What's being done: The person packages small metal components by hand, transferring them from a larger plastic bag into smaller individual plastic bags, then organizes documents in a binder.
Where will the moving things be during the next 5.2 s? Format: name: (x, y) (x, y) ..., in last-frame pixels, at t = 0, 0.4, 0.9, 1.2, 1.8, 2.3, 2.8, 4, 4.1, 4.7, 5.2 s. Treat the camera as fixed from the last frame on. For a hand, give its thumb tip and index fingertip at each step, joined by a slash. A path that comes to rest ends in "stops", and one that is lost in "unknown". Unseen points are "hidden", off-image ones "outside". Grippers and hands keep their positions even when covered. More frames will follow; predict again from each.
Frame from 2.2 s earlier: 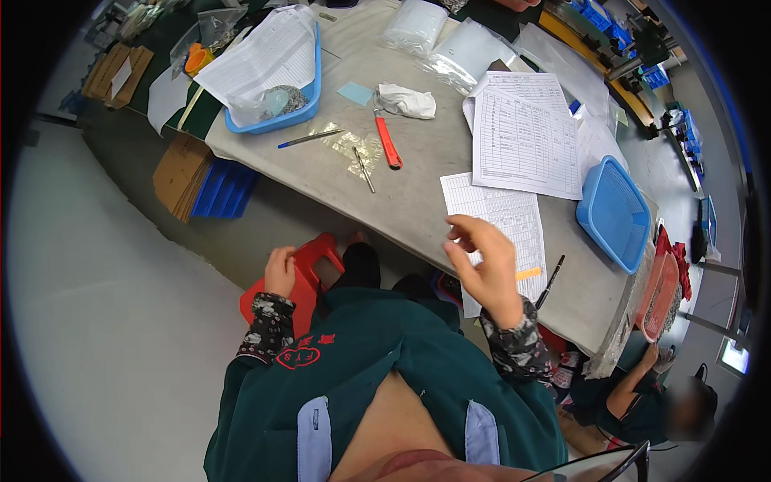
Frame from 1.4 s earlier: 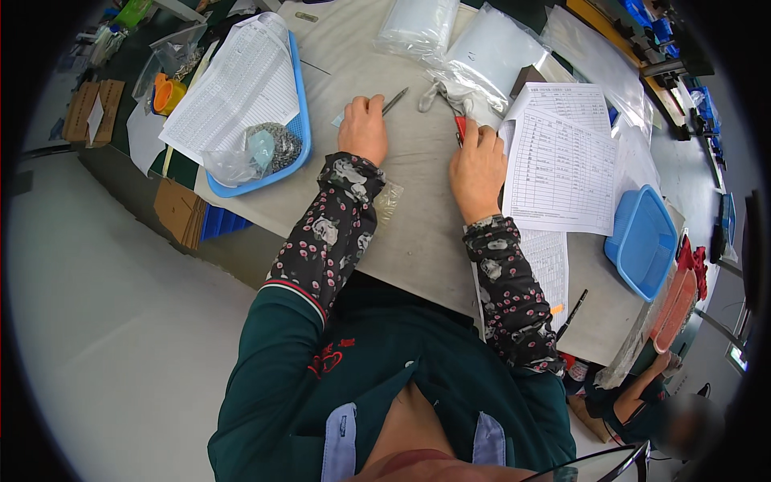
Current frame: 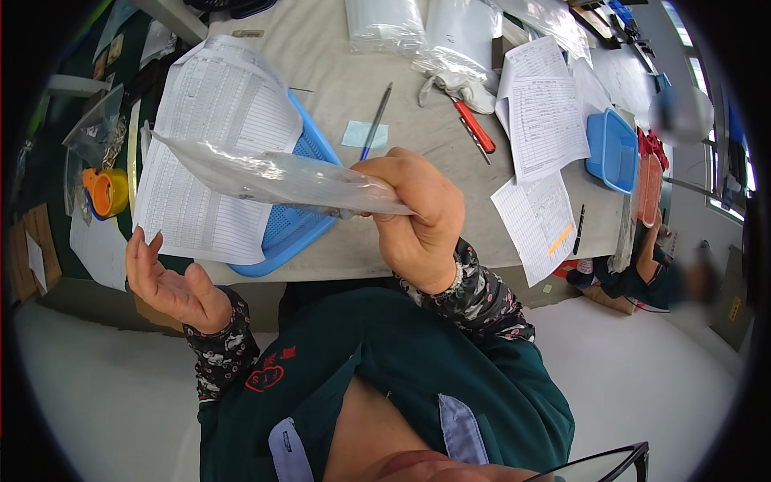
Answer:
clear bag of small metal parts: (283, 181) (462, 141) (472, 138) stops
blue ballpoint pen: (376, 122) (376, 122) (376, 122) (376, 122) (376, 122) (376, 122) (376, 122) (376, 122) (376, 122) (376, 122) (369, 104)
red plastic stool: hidden hidden (429, 285) (400, 310) (410, 291) hidden hidden hidden hidden hidden hidden
left hand: (187, 262)/(137, 243) (358, 245)/(359, 217) (373, 248)/(381, 218) (376, 257)/(388, 229) (372, 255)/(381, 229) (378, 270)/(384, 235) (378, 268)/(384, 239) (374, 267)/(376, 242) (373, 267)/(374, 241) (352, 294)/(363, 270) (265, 315)/(249, 308)
right hand: (357, 197)/(350, 182) (507, 171)/(507, 165) (439, 315)/(445, 308) (394, 337)/(416, 339) (400, 314)/(406, 316) (405, 318)/(405, 314) (476, 297)/(478, 294) (524, 223)/(527, 212) (525, 224)/(527, 214) (398, 450)/(406, 463) (352, 174)/(354, 161)

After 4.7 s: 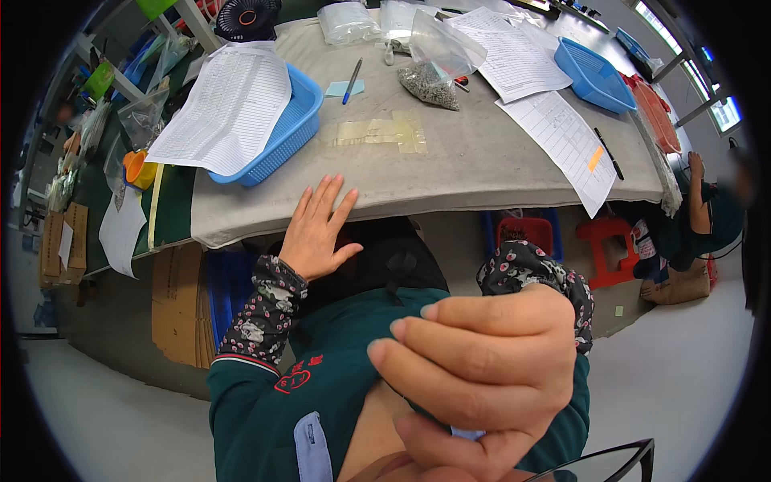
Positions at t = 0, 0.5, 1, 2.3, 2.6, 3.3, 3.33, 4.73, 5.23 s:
blue plastic basket: (283, 127) (283, 127) (283, 127) (283, 127) (259, 118) (266, 111) (268, 108) (629, 158) (621, 154)
large printed table sheet: (227, 111) (227, 111) (227, 111) (318, 16) (489, 22) (500, 70) stops
blue ballpoint pen: (352, 81) (352, 84) (355, 62) (374, 74) stops
left hand: (356, 247)/(356, 190) (250, 265)/(232, 244) (199, 206)/(187, 192) (164, 151)/(159, 141) (207, 171)/(210, 164) (221, 168)/(216, 148) (224, 167)/(220, 145) (283, 184)/(281, 169) (287, 184)/(285, 170)
right hand: (399, 404)/(409, 418) (336, 107)/(336, 98) (349, 70)/(349, 59) outside (574, 44)/(577, 47) (444, 73)/(442, 58) (425, 74)/(418, 62) (647, 176)/(637, 179) (531, 106)/(536, 78)

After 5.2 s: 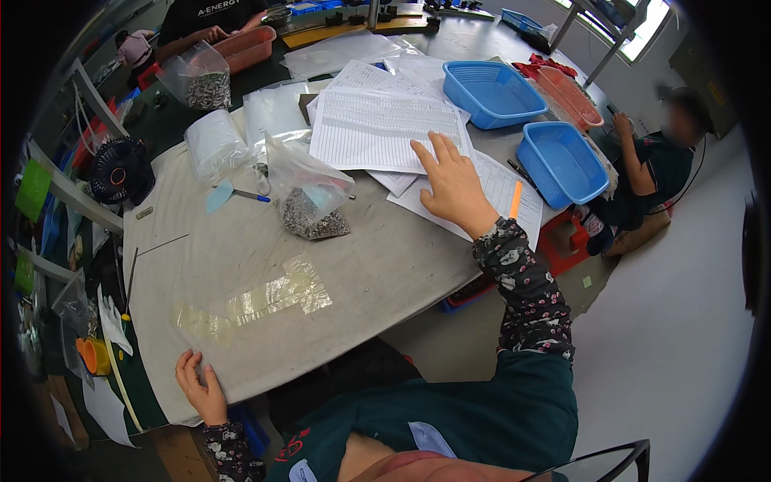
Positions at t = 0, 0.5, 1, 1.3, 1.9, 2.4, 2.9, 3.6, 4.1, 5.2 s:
clear bag of small metal parts: (308, 195) (312, 188) (263, 207) (227, 250) (213, 259) (215, 303) (214, 311) (207, 310) (211, 308) (221, 300)
crumpled light blue paper slip: (318, 195) (317, 194) (277, 219) (227, 246) (226, 256) (225, 279) (225, 279) (225, 279) hidden (219, 306)
left hand: (205, 371)/(198, 357) (207, 347)/(199, 329) (194, 311)/(186, 291) (197, 272)/(200, 271) (184, 281)/(182, 282) (212, 332)/(224, 335) (216, 340)/(233, 350) (219, 347)/(233, 363) (232, 346)/(240, 358) (214, 346)/(246, 326)
right hand: (428, 181)/(425, 140) (313, 198)/(321, 176) (262, 171)/(252, 189) (212, 206)/(206, 222) (202, 229)/(207, 227) (223, 341)/(233, 327) (209, 333)/(214, 309) (192, 273)/(194, 265) (226, 304)/(221, 300) (232, 298)/(211, 303)

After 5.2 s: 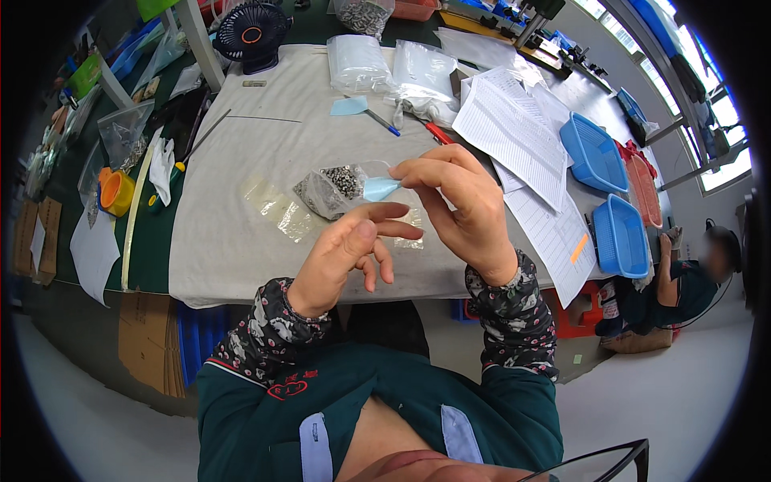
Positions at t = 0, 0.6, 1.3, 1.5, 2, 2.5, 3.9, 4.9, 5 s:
clear bag of small metal parts: (337, 193) (337, 193) (337, 193) (337, 193) (337, 193) (336, 187) (321, 117) (332, 124) (332, 124)
crumpled light blue paper slip: (379, 188) (416, 199) (416, 204) (416, 203) (435, 205) (443, 205) stops
left hand: (376, 221)/(401, 221) (419, 195)/(433, 199) (420, 200)/(425, 206) (414, 208)/(419, 208) (323, 180)/(303, 138) (315, 188)/(299, 174) (280, 101)/(276, 103) (254, 175)/(253, 164) (252, 176)/(251, 166)
right hand: (418, 187)/(407, 177) (456, 196)/(448, 204) (451, 205)/(449, 213) (457, 200)/(452, 213) (435, 197)/(443, 176) (380, 206)/(370, 182) (355, 112)/(359, 98) (454, 137)/(464, 99) (461, 137)/(475, 96)

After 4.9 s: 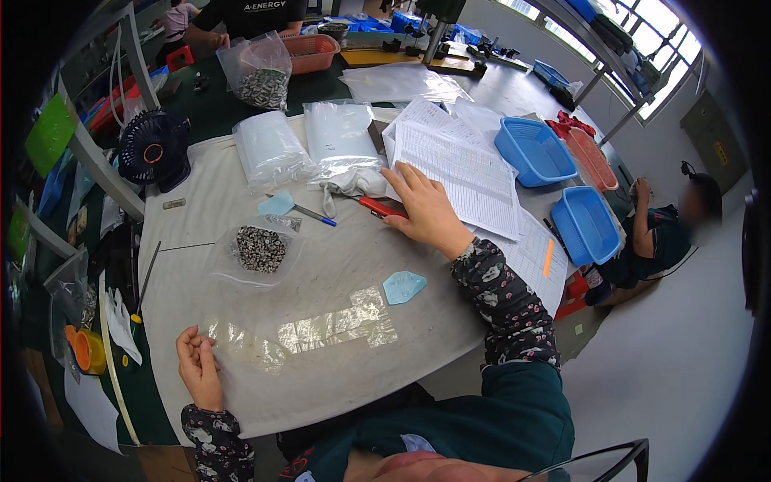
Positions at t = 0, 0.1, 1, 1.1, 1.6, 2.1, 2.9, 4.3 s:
left hand: (202, 343)/(196, 328) (201, 343)/(195, 330) (182, 387)/(170, 376) (173, 409)/(158, 397) outside outside (196, 462)/(181, 462) (282, 411)/(264, 397)
right hand: (389, 222)/(388, 174) (396, 219)/(398, 166) (355, 436)/(333, 381) (354, 439)/(332, 384) (346, 440)/(325, 392) (342, 440)/(321, 394) (502, 314)/(513, 288) (515, 178)/(520, 164)

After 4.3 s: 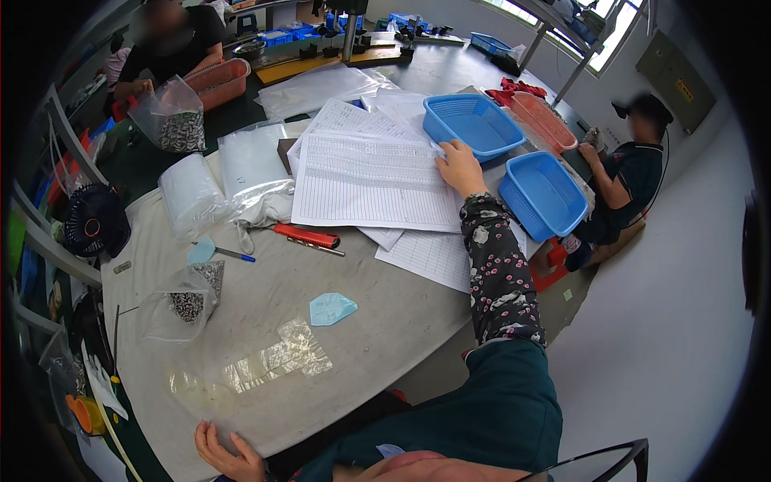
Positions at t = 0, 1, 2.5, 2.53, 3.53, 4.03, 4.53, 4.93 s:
left hand: (228, 437)/(209, 426) (236, 428)/(217, 416) outside outside outside outside outside outside
right hand: (436, 163)/(440, 146) (375, 200)/(376, 167) (365, 384)/(343, 361) (365, 382)/(343, 360) outside unknown

